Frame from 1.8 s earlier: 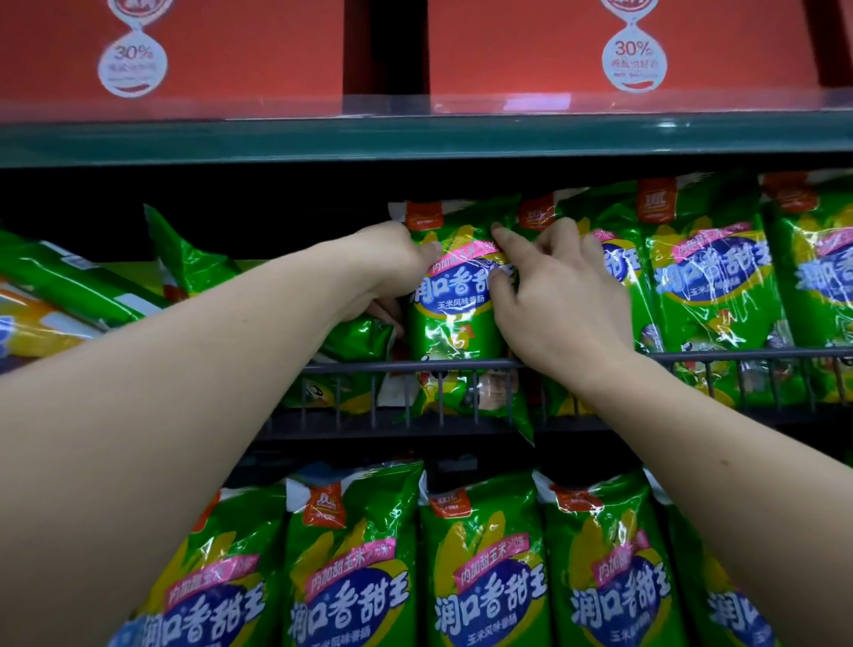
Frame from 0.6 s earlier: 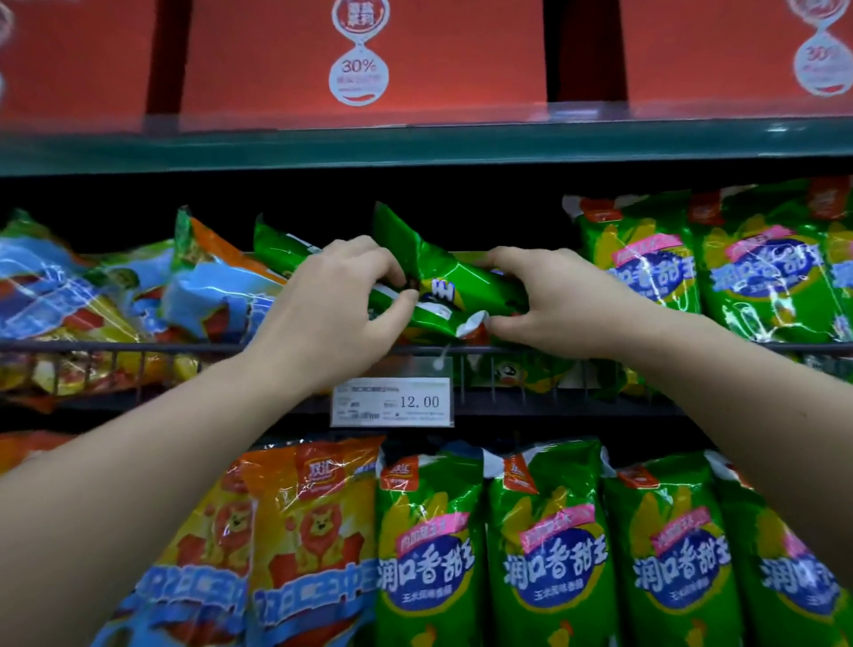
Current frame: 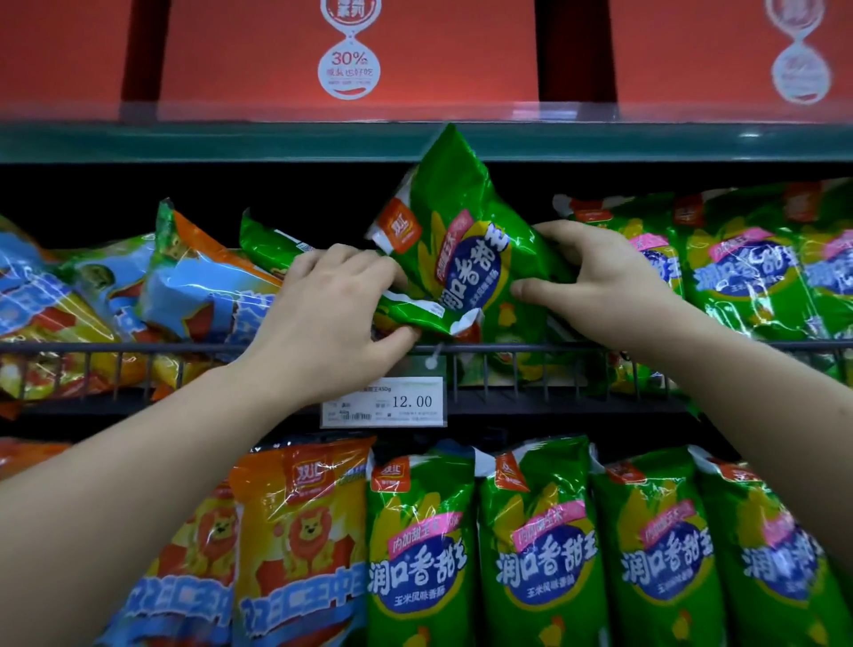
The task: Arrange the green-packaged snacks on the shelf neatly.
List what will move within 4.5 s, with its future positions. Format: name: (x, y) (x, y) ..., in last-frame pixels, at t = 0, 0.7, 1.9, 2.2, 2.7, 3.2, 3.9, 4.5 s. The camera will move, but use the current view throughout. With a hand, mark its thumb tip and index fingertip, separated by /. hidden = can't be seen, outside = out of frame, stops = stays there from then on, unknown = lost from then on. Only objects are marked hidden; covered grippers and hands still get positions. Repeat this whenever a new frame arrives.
green corn sausage pack: (469, 260) (484, 246) (527, 278) (530, 262) stops
green corn sausage pack: (393, 304) (410, 295) (408, 297) (398, 299) (402, 283) (425, 252) (436, 209) (417, 194)
left hand: (417, 325)/(401, 291) (425, 323)/(397, 297) (397, 331)/(400, 283) (371, 325)/(386, 280) (381, 306)/(385, 264) (369, 263)/(365, 221) (418, 212)/(419, 220) (404, 193)/(409, 215)
right hand: (509, 285)/(512, 239) (530, 222)/(538, 265) (552, 270)/(556, 215) (555, 276)/(557, 227) (555, 281)/(561, 229) (556, 283)/(560, 229) (544, 267)/(567, 203) (469, 250)/(487, 137)

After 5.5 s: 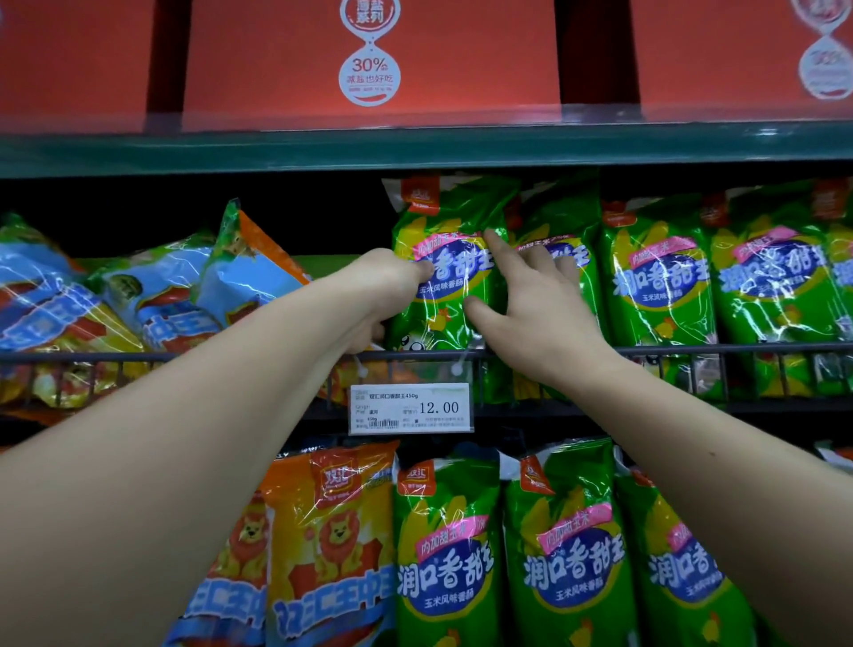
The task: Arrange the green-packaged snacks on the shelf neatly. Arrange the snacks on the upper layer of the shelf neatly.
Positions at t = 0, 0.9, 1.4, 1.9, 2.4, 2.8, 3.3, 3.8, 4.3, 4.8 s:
orange and blue lion sausage pack: (253, 273) (253, 273) (253, 273) (225, 312) (248, 312) (266, 293) (328, 240) (331, 246) (319, 256) (315, 270)
left hand: (437, 263)/(426, 280) (418, 274)/(377, 240) (349, 321)/(342, 276) (337, 323)/(349, 283) (328, 295)/(313, 267) (331, 250)/(307, 231) (330, 201)/(336, 226) (323, 226)/(342, 246) (353, 279)/(340, 253) (344, 286)/(339, 256)
right hand: (467, 294)/(488, 220) (472, 295)/(472, 239) (473, 299)/(480, 243) (479, 303)/(497, 233) (504, 293)/(499, 238) (500, 297)/(502, 247) (480, 304)/(497, 254) (364, 273)/(404, 253) (376, 262)/(385, 233) (366, 261)/(396, 194)

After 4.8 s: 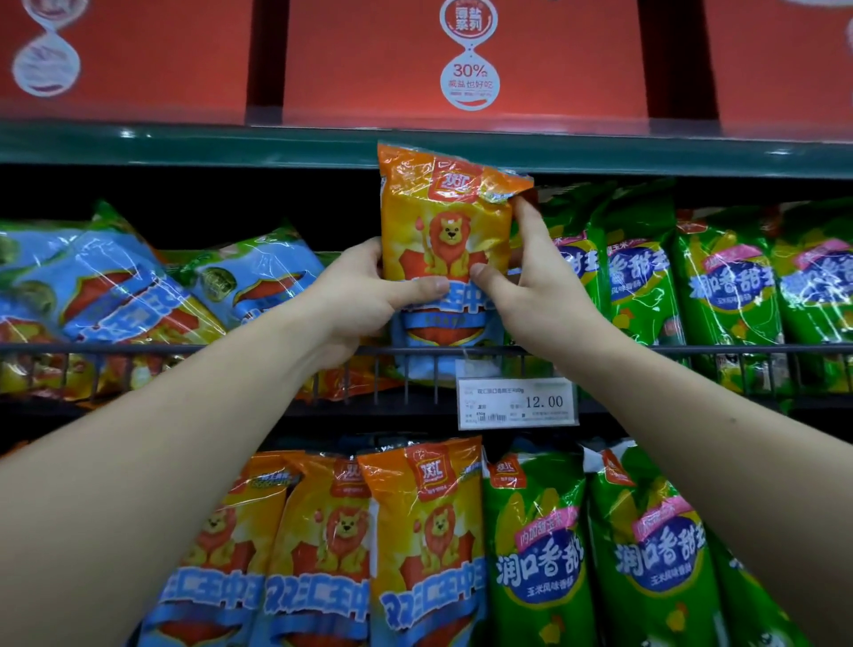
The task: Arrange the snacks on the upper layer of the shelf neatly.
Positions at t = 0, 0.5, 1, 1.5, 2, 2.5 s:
orange and blue lion sausage pack: (448, 267) (444, 280) (449, 298) (444, 307) (441, 308) (450, 299)
left hand: (455, 283)/(436, 254) (435, 281)/(439, 279) (441, 275)/(431, 287) (440, 280)/(435, 312) (373, 276)/(349, 264) (260, 306)/(234, 281)
right hand: (472, 260)/(498, 197) (471, 265)/(510, 197) (476, 271)/(500, 213) (474, 294)/(479, 236) (477, 292)/(476, 246) (474, 297)/(474, 252)

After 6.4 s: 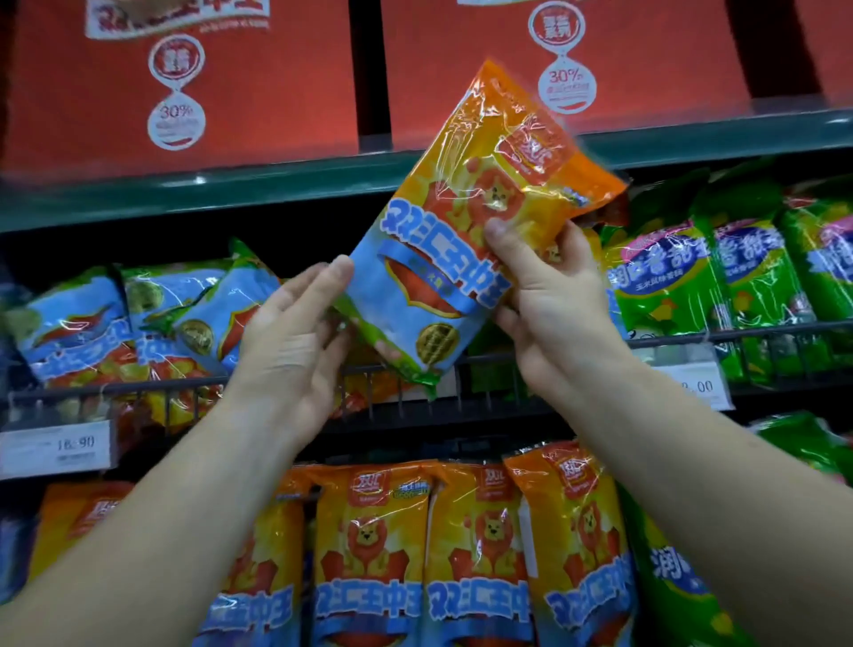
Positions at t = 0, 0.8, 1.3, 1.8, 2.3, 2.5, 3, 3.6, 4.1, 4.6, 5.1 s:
orange and blue lion sausage pack: (467, 227) (441, 255) (452, 284) (449, 305) (449, 308) (446, 305) (429, 302) stops
orange and blue lion sausage pack: (240, 313) (240, 313) (240, 313) (240, 313) (240, 313) (240, 313) (290, 338) (290, 336) (299, 330) (238, 298) (263, 245)
left hand: (354, 264)/(347, 257) (417, 273)/(412, 258) (427, 267)/(430, 276) (422, 296)/(398, 297) (415, 294)/(387, 284) (370, 284)/(358, 271) (309, 320)/(318, 288) (310, 363)/(318, 288) (309, 354)/(287, 293) (257, 291)/(201, 276) (255, 237)/(208, 244)
right hand: (481, 225)/(507, 206) (455, 236)/(465, 203) (464, 251)/(514, 219) (477, 271)/(498, 241) (482, 274)/(482, 260) (476, 275)/(479, 258) (394, 315)/(398, 290) (401, 303)/(411, 274) (404, 303)/(417, 266) (399, 308)/(412, 273) (298, 265)/(358, 242)

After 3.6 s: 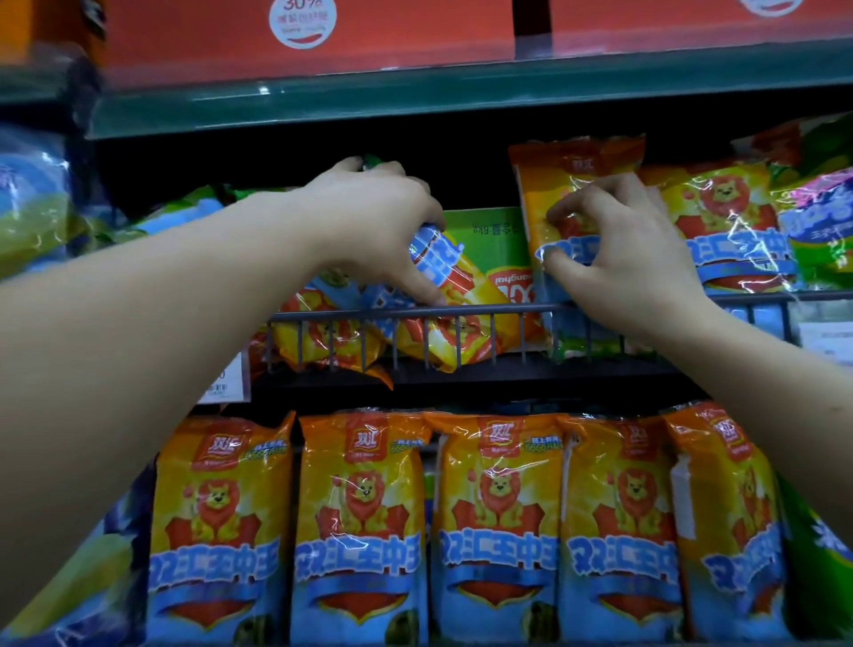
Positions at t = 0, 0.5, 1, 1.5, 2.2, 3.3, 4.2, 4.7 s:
orange and blue lion sausage pack: (416, 273) (427, 266) (372, 225) (434, 156) (466, 88) (475, 206) (472, 254) (470, 253)
left hand: (449, 302)/(440, 223) (451, 290)/(414, 225) (411, 213)/(343, 195) (438, 141)/(372, 151) (455, 147)/(431, 126) (473, 244)/(460, 209) (469, 214)/(461, 233) (469, 212)/(457, 241)
right hand: (546, 241)/(555, 209) (552, 240)/(563, 200) (553, 244)/(561, 207) (518, 168)/(527, 161) (494, 81)/(549, 43) (477, 138)/(520, 114) (474, 180)/(535, 156) (479, 193)/(516, 163)

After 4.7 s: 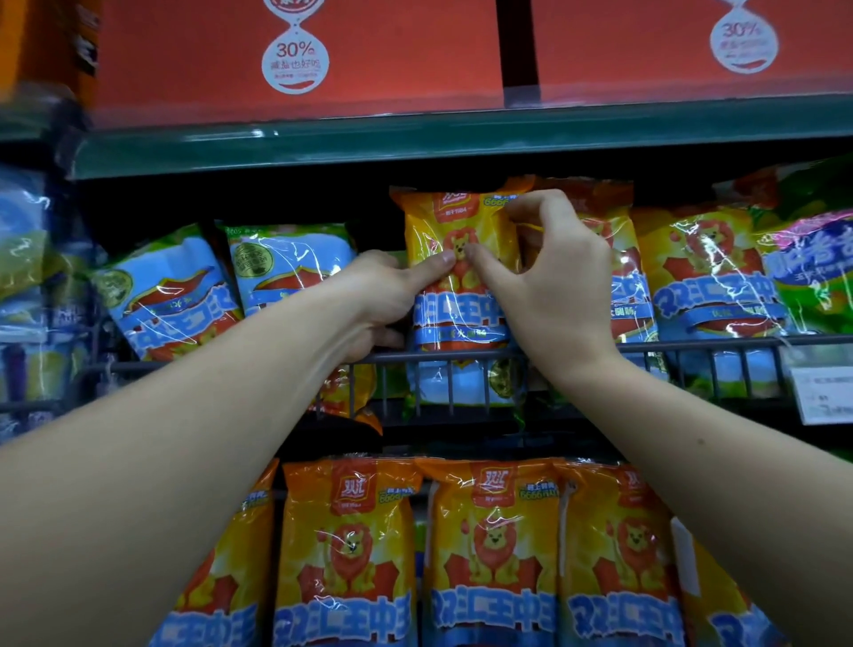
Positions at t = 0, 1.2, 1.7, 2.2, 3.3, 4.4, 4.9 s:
orange and blue lion sausage pack: (293, 283) (293, 283) (301, 314) (314, 302) (337, 265) (376, 248) (340, 230)
left hand: (460, 253)/(448, 280) (340, 245)/(327, 230) (312, 300)/(248, 299) (336, 301)/(260, 259) (338, 285)/(284, 228) (355, 241)/(406, 172) unknown
right hand: (470, 236)/(507, 207) (481, 267)/(497, 222) (485, 282)/(490, 242) (482, 305)/(490, 256) (471, 310)/(483, 249) (365, 288)/(413, 201) (361, 291)/(420, 242)

